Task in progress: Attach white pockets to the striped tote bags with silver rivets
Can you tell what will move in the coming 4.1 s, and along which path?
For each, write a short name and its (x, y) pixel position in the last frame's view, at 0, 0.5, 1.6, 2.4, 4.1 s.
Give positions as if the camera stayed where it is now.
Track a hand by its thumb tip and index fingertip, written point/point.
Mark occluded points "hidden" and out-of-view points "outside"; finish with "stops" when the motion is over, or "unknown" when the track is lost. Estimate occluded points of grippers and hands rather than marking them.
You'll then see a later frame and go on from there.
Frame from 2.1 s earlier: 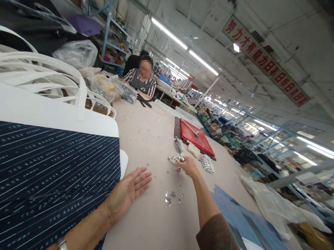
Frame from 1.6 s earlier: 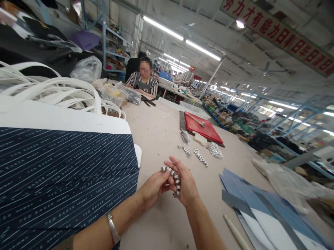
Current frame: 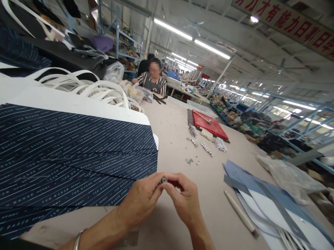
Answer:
long strip of silver rivets: (163, 181) (158, 183) (146, 185) (141, 188) hidden
left hand: (163, 183)/(170, 179) (157, 186)/(164, 191) (156, 173)/(160, 173) (153, 175)/(155, 171) unknown
right hand: (166, 184)/(164, 180) (160, 186)/(157, 183) (165, 182)/(163, 186) (161, 182)/(157, 178) (128, 113)/(132, 118)

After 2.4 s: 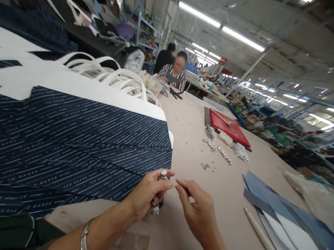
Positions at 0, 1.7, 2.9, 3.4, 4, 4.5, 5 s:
long strip of silver rivets: (158, 192) hidden outside (74, 178) (153, 157) (155, 160) (152, 154)
navy striped tote panel with white top and handle: (97, 134) (99, 128) (113, 128) (142, 219) (148, 220) (141, 225) (141, 224)
small silver rivet: hidden hidden hidden hidden hidden (165, 202) (161, 207)
right hand: (180, 189)/(175, 184) (147, 107)/(150, 112) (176, 103)/(178, 109) (212, 189)/(211, 185) (173, 191)/(167, 186) (166, 205)/(162, 202) (163, 208)/(161, 209)

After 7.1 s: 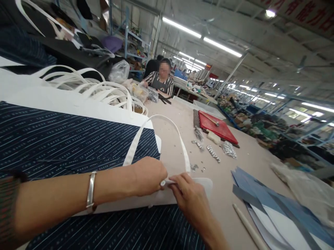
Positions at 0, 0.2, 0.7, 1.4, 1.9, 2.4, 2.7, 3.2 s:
long strip of silver rivets: (163, 183) (172, 203) (134, 179) (156, 191) (151, 190) (146, 185) (157, 185) hidden
navy striped tote panel with white top and handle: (138, 215) (140, 226) (144, 225) (139, 224) (139, 224) (139, 224) (139, 224) (137, 222)
left hand: (163, 186)/(157, 184) (180, 204)/(175, 206) (147, 149)/(154, 147) (162, 176)/(168, 165) (160, 176)/(165, 166) (158, 172)/(161, 165) (158, 185)/(160, 186) (146, 200)/(155, 198)
right hand: (175, 183)/(170, 181) (184, 179)/(179, 179) (181, 249)/(171, 235) (176, 218)/(173, 214) (168, 207)/(167, 214) (171, 201)/(173, 198) (169, 191)/(171, 189) (163, 188)/(162, 189)

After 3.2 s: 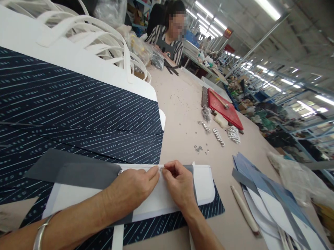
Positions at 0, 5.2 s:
navy striped tote panel with white top and handle: (136, 199) (165, 187)
right hand: (166, 169)/(165, 170) (201, 249)/(194, 216)

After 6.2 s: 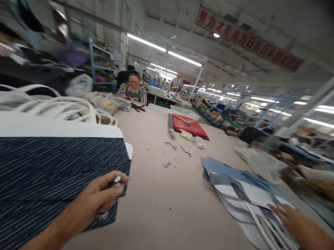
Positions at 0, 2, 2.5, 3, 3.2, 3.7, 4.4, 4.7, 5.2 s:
long strip of silver rivets: (111, 197) hidden hidden hidden (11, 206) (88, 199) (65, 219) (65, 217) hidden
navy striped tote panel with white top and handle: (57, 163) (19, 168) (28, 166) (85, 218) outside outside outside outside outside
small silver rivet: hidden hidden hidden hidden hidden (124, 206) (127, 209) (124, 214) (119, 222)
right hand: (268, 205)/(265, 207) (85, 121)/(90, 120) (81, 113)/(88, 117) (118, 149)/(124, 152) (125, 167)/(127, 166) (124, 206)/(125, 204) (126, 209)/(127, 210) (123, 214)/(124, 216) (122, 221)/(119, 224)

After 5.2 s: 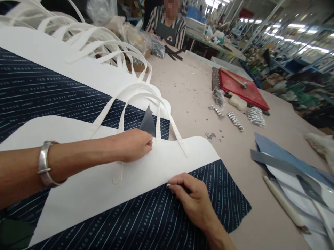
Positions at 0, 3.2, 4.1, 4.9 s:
navy striped tote panel with white top and handle: (144, 201) (145, 222) (145, 222) (148, 189)
right hand: (172, 185)/(168, 186) (260, 200)/(253, 191) (219, 245)/outside (179, 156)/(182, 160)

